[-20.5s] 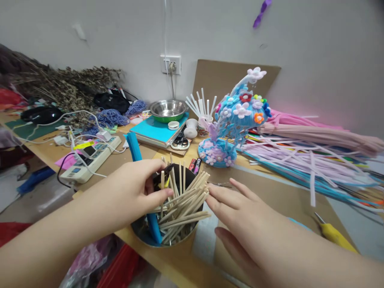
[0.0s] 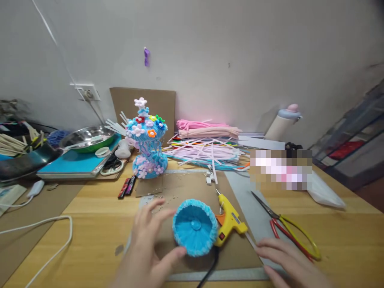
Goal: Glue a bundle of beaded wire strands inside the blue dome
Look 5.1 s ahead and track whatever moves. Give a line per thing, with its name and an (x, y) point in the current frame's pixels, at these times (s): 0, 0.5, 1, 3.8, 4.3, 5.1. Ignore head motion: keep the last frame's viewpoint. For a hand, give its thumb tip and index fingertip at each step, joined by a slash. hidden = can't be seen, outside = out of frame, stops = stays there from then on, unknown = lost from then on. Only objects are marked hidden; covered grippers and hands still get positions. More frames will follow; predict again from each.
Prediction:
yellow hot glue gun: (229, 218) (227, 217) (241, 214) (153, 217) (58, 216) (79, 211)
blue pipe-cleaner dome: (195, 227) (195, 222) (190, 223) (191, 218) stops
bundle of beaded wire strands: (211, 178) (211, 178) (211, 178) hidden hidden (222, 197)
left hand: (175, 244)/(175, 218) (197, 249)/(209, 234) (188, 247)/(197, 242) (138, 280)/outside (37, 246)/(37, 253) (186, 187)/(200, 197)

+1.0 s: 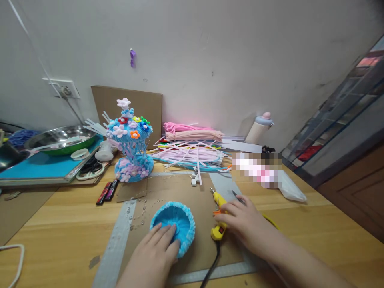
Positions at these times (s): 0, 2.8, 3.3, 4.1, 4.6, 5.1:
yellow hot glue gun: (221, 213) (133, 218) (19, 229) (45, 222) stops
bundle of beaded wire strands: (196, 179) hidden hidden (204, 197) (195, 220) (201, 232)
left hand: (171, 251)/(180, 245) outside outside (166, 188)/(181, 198) (202, 222)/(197, 226) (202, 227)/(199, 233)

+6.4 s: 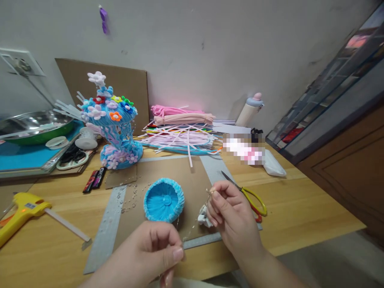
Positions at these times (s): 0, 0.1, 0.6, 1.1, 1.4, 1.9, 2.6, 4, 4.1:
bundle of beaded wire strands: (205, 208) (206, 210) (197, 239) (179, 239) (178, 250) (183, 251) (183, 251) (184, 282) (185, 280)
left hand: (192, 248)/(178, 259) (190, 252)/(176, 263) (166, 249)/(170, 218) (173, 235)/(177, 233) (167, 239)/(181, 239) (177, 243)/(178, 257) (178, 250)/(171, 267) unknown
right hand: (213, 191)/(214, 194) (213, 192)/(214, 194) (195, 218)/(196, 226) (182, 231)/(183, 240) (186, 241)/(182, 254) (179, 241)/(188, 247) (189, 234)/(189, 238) (190, 271)/(193, 287) (196, 275)/outside

